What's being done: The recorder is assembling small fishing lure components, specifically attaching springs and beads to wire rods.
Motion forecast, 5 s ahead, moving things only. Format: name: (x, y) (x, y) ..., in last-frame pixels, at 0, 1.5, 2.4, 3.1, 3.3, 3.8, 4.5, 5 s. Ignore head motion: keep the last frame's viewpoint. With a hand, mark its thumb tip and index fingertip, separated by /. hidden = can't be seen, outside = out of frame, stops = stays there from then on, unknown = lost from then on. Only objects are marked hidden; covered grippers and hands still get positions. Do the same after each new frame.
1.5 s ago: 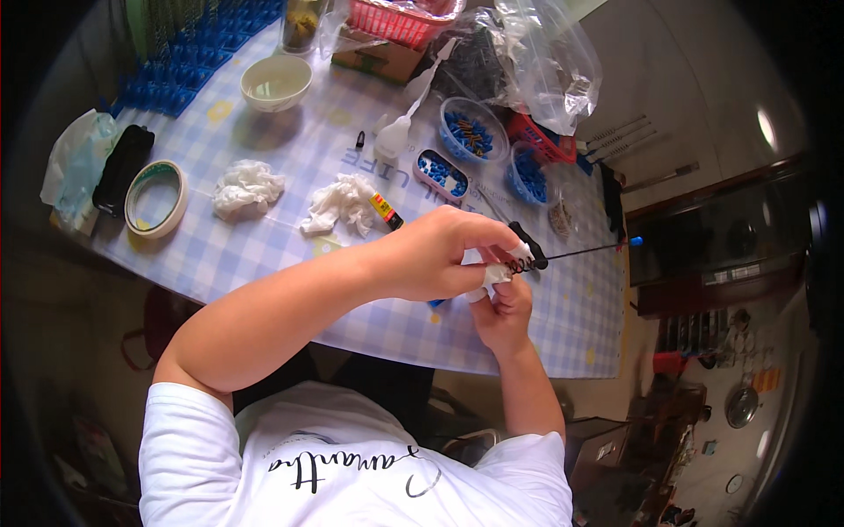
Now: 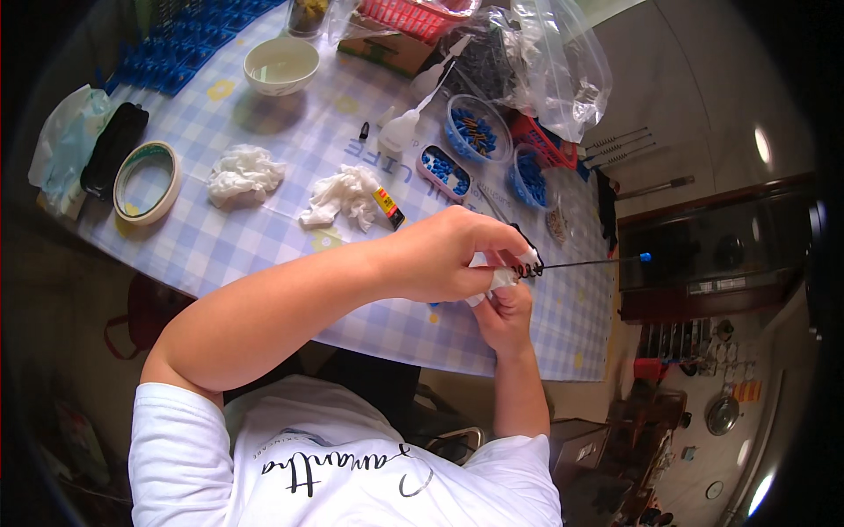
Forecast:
black spring rod with blue base and bead tip: (526, 270) (543, 230) (550, 235) (564, 242) (565, 245) (551, 266) (462, 251) (439, 239)
left hand: (489, 275)/(524, 255) (484, 271)/(485, 269) (481, 277)/(484, 280) (479, 275)/(483, 274) (478, 277)/(483, 275) (470, 279)/(479, 270) (403, 280)/(417, 261) (397, 281)/(404, 249)
right hand: (464, 293)/(462, 278) (519, 265)/(510, 250) (502, 270)/(496, 263) (502, 274)/(500, 258) (506, 273)/(505, 258) (504, 275)/(509, 269) (446, 278)/(452, 270) (418, 268)/(420, 255)

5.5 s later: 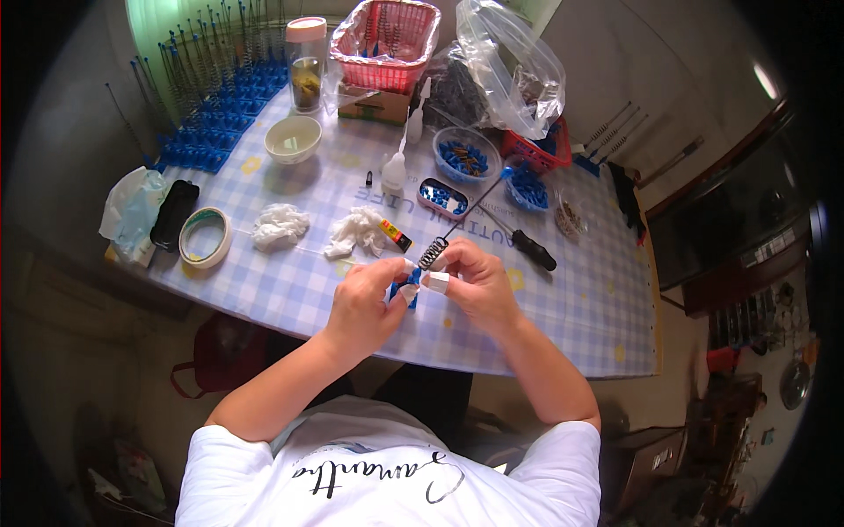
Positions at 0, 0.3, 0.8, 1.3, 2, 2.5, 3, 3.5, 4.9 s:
black spring rod with blue base and bead tip: (433, 253) (414, 246) (409, 239) (412, 236) (422, 239) (426, 242) stops
white glue bottle with long nozzle: (394, 173) (394, 173) (393, 170) (501, 244) (484, 296) (484, 310) stops
left hand: (409, 291)/(408, 267) (391, 288)/(388, 267) (390, 287)/(385, 262) (392, 286)/(386, 264) (398, 286)/(393, 262) stops
right hand: (428, 281)/(431, 269) (439, 239)/(441, 229) (390, 182)/(403, 169) (501, 256)/(502, 236) (507, 301)/(500, 285) (497, 321)/(497, 305) (497, 327)/(500, 315) (500, 323)/(504, 313) (502, 320)/(504, 312)

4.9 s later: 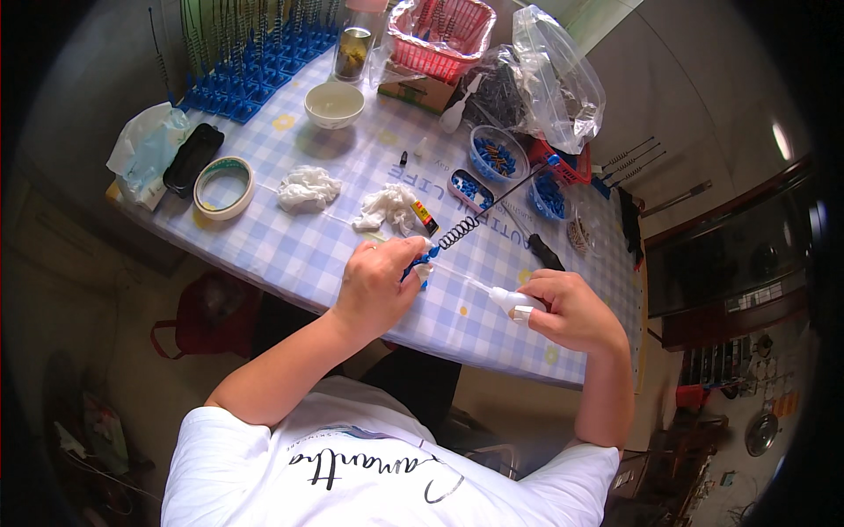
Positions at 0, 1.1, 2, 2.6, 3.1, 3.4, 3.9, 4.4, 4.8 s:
white glue bottle with long nozzle: (513, 302) (511, 302) (511, 302) (511, 303) (516, 298) (506, 234) (469, 184) (443, 142) (487, 226)
right hand: (519, 316)/(520, 308) (520, 317)/(520, 308) (517, 317)/(519, 308) (521, 318)/(518, 307) (523, 313)/(521, 304) (500, 251)/(494, 244) (464, 193)/(463, 187) (444, 153)/(451, 136) (489, 244)/(483, 224)

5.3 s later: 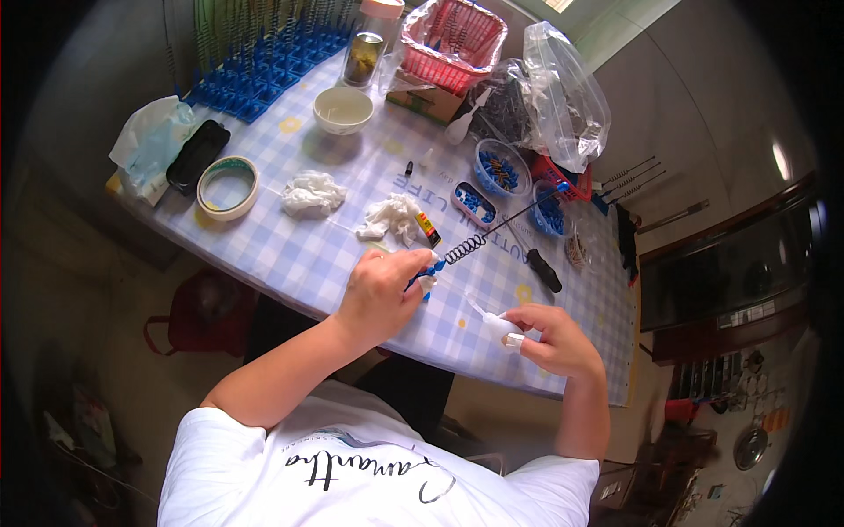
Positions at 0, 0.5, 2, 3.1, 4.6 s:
white glue bottle with long nozzle: (501, 328) (503, 327) (502, 327) (502, 328) (432, 172)
right hand: (508, 342)/(503, 323) (511, 340)/(505, 325) (512, 342)/(509, 327) (512, 342)/(510, 329) (433, 184)/(436, 175)

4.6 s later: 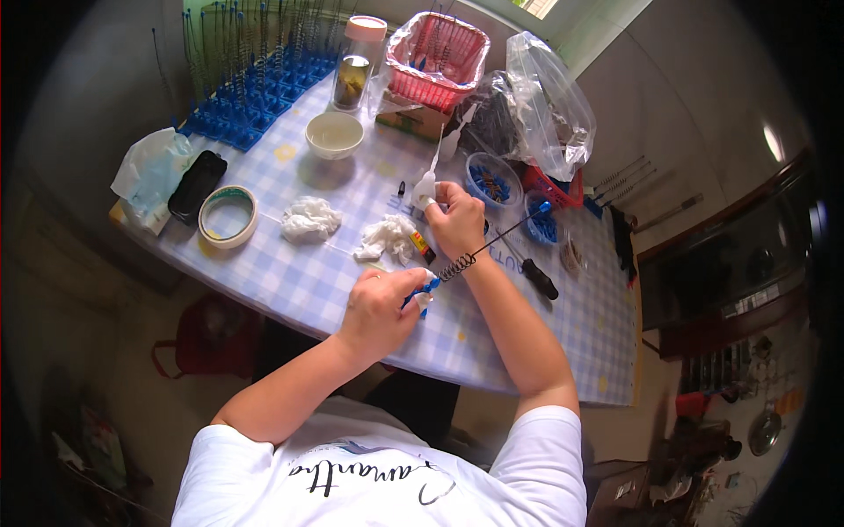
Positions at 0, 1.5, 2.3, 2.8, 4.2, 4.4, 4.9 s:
black spring rod with blue base and bead tip: (456, 267) (469, 263) (528, 270) (534, 268) (544, 275) (553, 272) (574, 278)
left hand: (423, 299)/(425, 276) (425, 301)/(424, 281) (459, 307)/(462, 295) (465, 310)/(468, 299) (473, 320)/(475, 309) (481, 318)/(483, 307) (502, 321)/(503, 311)
right hand: (426, 203)/(429, 194) (447, 287)/(453, 286) (485, 297)/(482, 288) (489, 296)/(493, 295) (499, 307)/(506, 304) (506, 306)/(514, 305) (531, 305)/(531, 304)

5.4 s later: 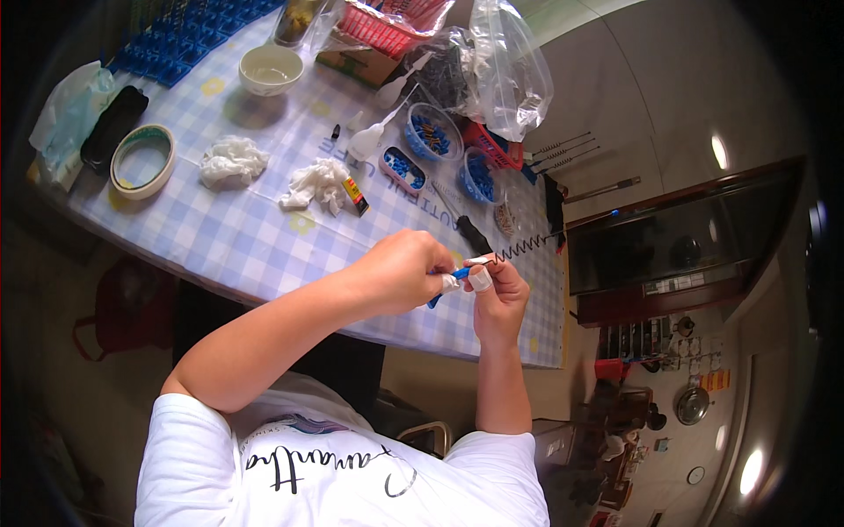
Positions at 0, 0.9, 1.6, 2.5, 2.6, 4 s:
black spring rod with blue base and bead tip: (522, 246) (518, 255) (482, 258) (470, 262) stops
left hand: (441, 283)/(443, 274) (443, 292)/(446, 283) (410, 278)/(418, 269) stops
right hand: (474, 270)/(471, 264) (464, 283)/(469, 273) (437, 273)/(437, 263) (426, 284)/(424, 274) (426, 284)/(424, 274) (431, 280)/(430, 272)

